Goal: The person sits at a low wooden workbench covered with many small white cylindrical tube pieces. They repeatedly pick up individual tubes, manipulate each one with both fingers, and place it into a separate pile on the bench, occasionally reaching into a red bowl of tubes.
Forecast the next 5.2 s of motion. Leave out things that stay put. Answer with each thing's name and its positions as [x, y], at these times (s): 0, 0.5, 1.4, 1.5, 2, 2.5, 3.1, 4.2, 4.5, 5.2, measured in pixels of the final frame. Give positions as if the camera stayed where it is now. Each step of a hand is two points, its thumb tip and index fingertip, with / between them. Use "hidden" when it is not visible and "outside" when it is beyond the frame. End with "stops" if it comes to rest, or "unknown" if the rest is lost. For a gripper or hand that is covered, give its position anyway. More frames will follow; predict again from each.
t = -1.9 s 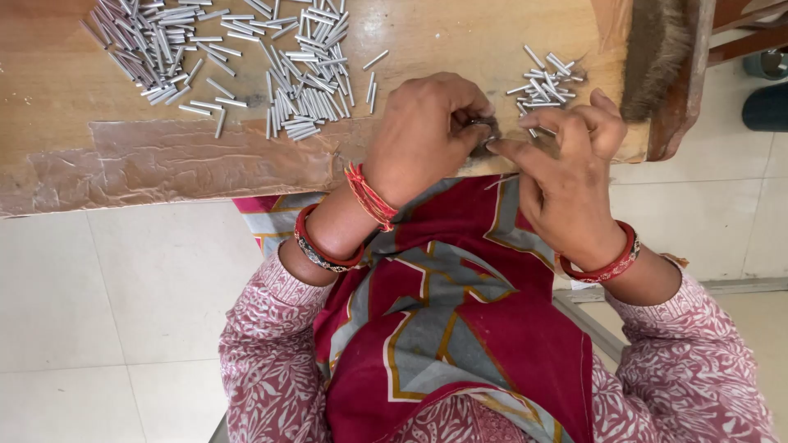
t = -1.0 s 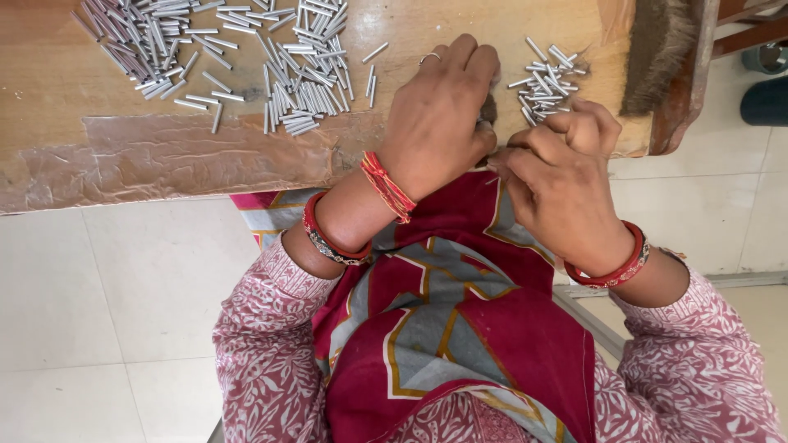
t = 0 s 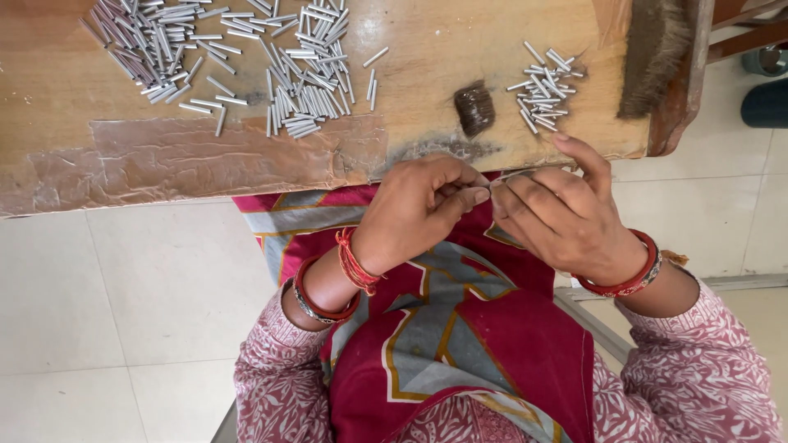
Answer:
small brown bristle bundle: [474, 108] [474, 108] [474, 108] [474, 108] [474, 108] [474, 108] [474, 108] [474, 108] [472, 121] [479, 135]
small white tube: [371, 84] [371, 84] [451, 159] [459, 167] [500, 206] [495, 192] [494, 193] [507, 168] hidden hidden
thin flat metal tool: [507, 177] [511, 171] [507, 176] [508, 176] [507, 171] [512, 171] [495, 181] [499, 185] [501, 187] [489, 187]
left hand: [479, 196]/[476, 187] [490, 198]/[488, 206] [424, 100]/[421, 80] [463, 156]/[470, 127] [479, 194]/[478, 185] [476, 183]/[470, 172] [474, 188]/[468, 177] [478, 167]/[478, 153] [473, 121]/[468, 88] [484, 143]/[483, 105]
right hand: [498, 202]/[499, 190] [506, 206]/[500, 186] [514, 192]/[505, 182] [513, 194]/[511, 184] [511, 206]/[515, 197] [505, 194]/[501, 181] [494, 208]/[506, 163] [525, 175]/[519, 168] [537, 169]/[504, 158] [497, 178]/[493, 164]

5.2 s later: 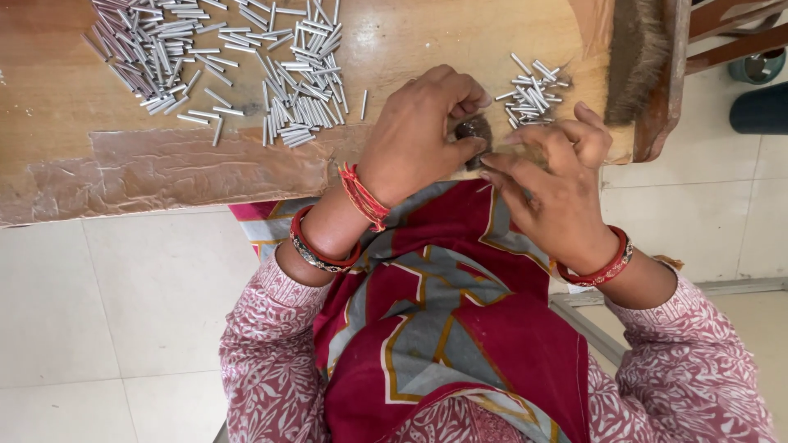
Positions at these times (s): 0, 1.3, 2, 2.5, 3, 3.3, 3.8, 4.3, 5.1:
small brown bristle bundle: [474, 134] [469, 115] stops
small white tube: [395, 113] [395, 113] [395, 113] [397, 125] [489, 220] [495, 216] [491, 209] [495, 206] [499, 215]
thin flat metal tool: [485, 186] hidden [503, 177] [505, 183] [514, 180] [504, 181] stops
left hand: [479, 142]/[478, 105] [450, 173]/[438, 155] [481, 202]/[481, 207] [406, 127]/[399, 116] [477, 201]/[483, 186] [472, 200]/[473, 190] [469, 195]/[465, 184] [470, 195]/[466, 183] [474, 207]/[471, 195]
right hand: [493, 177]/[489, 163] [487, 186]/[487, 176] [497, 210]/[493, 192] [515, 192]/[507, 182] [514, 208]/[514, 200] [505, 215]/[508, 205] [496, 205]/[493, 193] [500, 202]/[495, 181] [505, 212]/[500, 194]

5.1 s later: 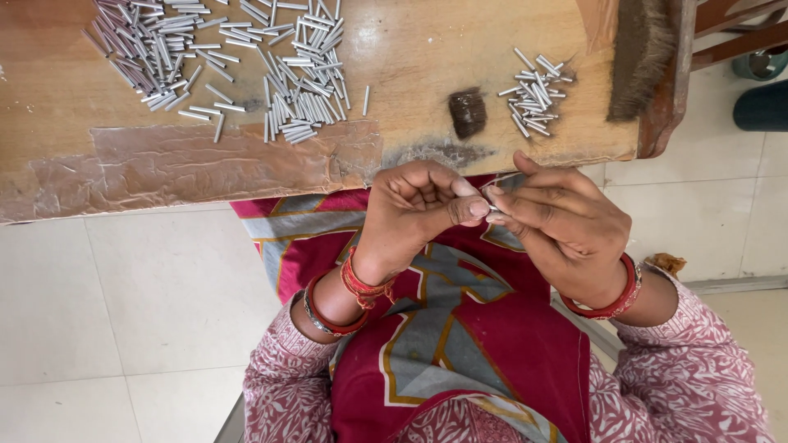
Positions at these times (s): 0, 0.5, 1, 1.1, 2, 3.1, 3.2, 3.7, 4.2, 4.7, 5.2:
small brown bristle bundle: [467, 112] [467, 112] [473, 139] [475, 140] [473, 122] [464, 110] stops
small white tube: [494, 209] [497, 171] hidden hidden hidden hidden hidden hidden hidden hidden hidden
small white tube: [366, 100] [366, 100] [366, 100] [366, 100] [366, 100] [366, 100] [366, 100] [366, 100] [426, 154] [489, 210] [491, 207]
left hand: [472, 206]/[468, 194] [475, 171]/[473, 160] [469, 134]/[466, 120] [473, 137]/[470, 125] [471, 139]/[473, 94] [474, 196]/[472, 191] [474, 195]/[473, 191] [472, 191]/[472, 192] [383, 120]/[379, 105] [470, 197]/[471, 185] [470, 195]/[467, 186]
right hand: [503, 210]/[496, 191] [508, 181]/[507, 171] [516, 169]/[485, 165] [517, 166]/[484, 161] [498, 176]/[485, 170] [498, 205]/[493, 194] [493, 200]/[492, 190] [510, 196]/[492, 185] [505, 195]/[496, 186] [511, 212]/[509, 203] [496, 206]/[497, 195]

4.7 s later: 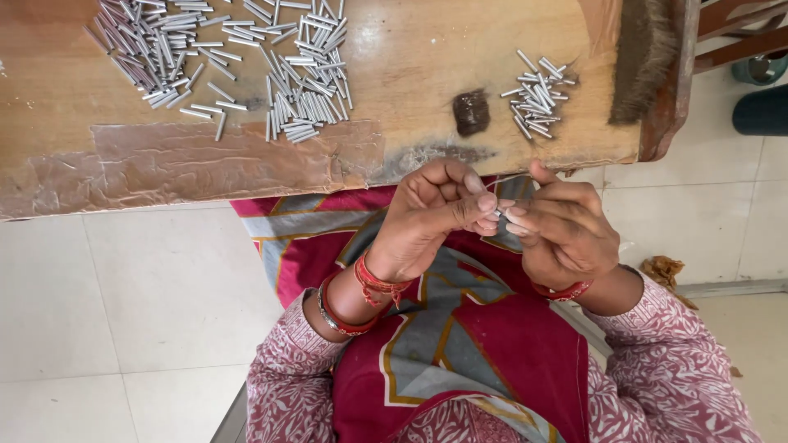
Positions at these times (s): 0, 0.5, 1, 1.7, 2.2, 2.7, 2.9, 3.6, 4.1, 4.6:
small brown bristle bundle: [470, 112] [470, 112] [470, 112] [470, 112] [469, 117] [479, 141] [478, 138] [480, 120] [467, 111] [467, 111]
thin flat metal tool: [507, 178] [507, 179] [511, 177] [508, 179] [501, 185] [496, 184] [489, 186] hidden hidden [506, 176]
left hand: [476, 200]/[477, 188] [476, 198]/[473, 189] [473, 191]/[468, 179] [478, 201]/[475, 192] [476, 122]/[469, 96] [480, 139]/[480, 124] [478, 145]/[482, 107] [472, 133]/[482, 91] [444, 152]/[428, 128] [470, 198]/[474, 190]
right hand: [516, 215]/[515, 207] [502, 209]/[504, 198] [504, 196]/[498, 181] [506, 208]/[500, 192] [551, 131]/[544, 114] [525, 173]/[493, 166] [507, 176]/[493, 167] [500, 180]/[496, 173] [494, 182]/[489, 171] [501, 210]/[497, 192]

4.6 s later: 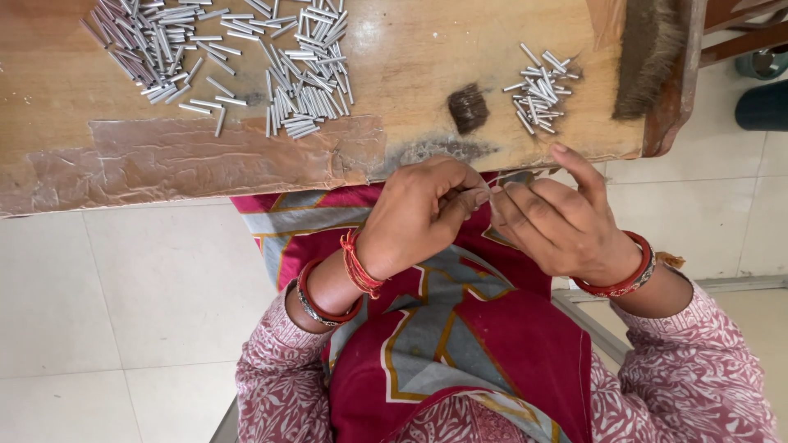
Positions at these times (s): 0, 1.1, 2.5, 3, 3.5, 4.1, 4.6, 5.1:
small white tube: [305, 133] [305, 137] [496, 197] [496, 194] [498, 202] [499, 210] [515, 147] hidden
left hand: [471, 199]/[475, 190] [297, 138]/[289, 135] [474, 189]/[465, 179] [473, 190]/[469, 177] [475, 197]/[471, 184] [479, 206]/[470, 196] [466, 148]/[460, 133] [468, 118]/[463, 94]
right hand: [502, 210]/[498, 192] [504, 199]/[495, 192] [499, 200]/[501, 187] [503, 199]/[500, 178] [511, 205]/[504, 184] [518, 210]/[498, 191] [529, 158]/[533, 149] [544, 111]/[542, 104]

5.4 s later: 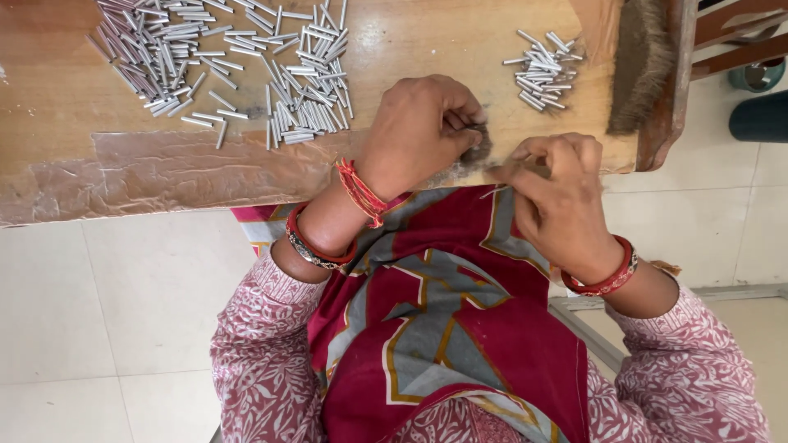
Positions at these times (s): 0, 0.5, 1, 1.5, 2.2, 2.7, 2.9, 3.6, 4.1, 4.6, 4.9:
small brown bristle bundle: [475, 141] [479, 145] [484, 138] [473, 120] [477, 130] [476, 121] stops
thin flat metal tool: [495, 190] [494, 188] hidden hidden hidden hidden hidden [509, 182] [503, 188] stops
left hand: [474, 137]/[474, 120] [481, 143]/[481, 107] [478, 146]/[484, 109] [475, 127]/[469, 90] [477, 153]/[478, 115] [476, 141]/[471, 111] [448, 152]/[432, 123] [478, 203]/[477, 198] [473, 214]/[485, 212] [297, 137]/[293, 137] [332, 144]/[330, 130]
right hand: [527, 186]/[492, 174] [521, 179]/[496, 169] [497, 174]/[495, 167] [494, 183]/[493, 170] [497, 180]/[489, 174] [502, 185]/[485, 166] [500, 188]/[487, 175] [492, 216]/[496, 188] [514, 209]/[501, 196] [507, 198]/[500, 192] [512, 203]/[503, 196]

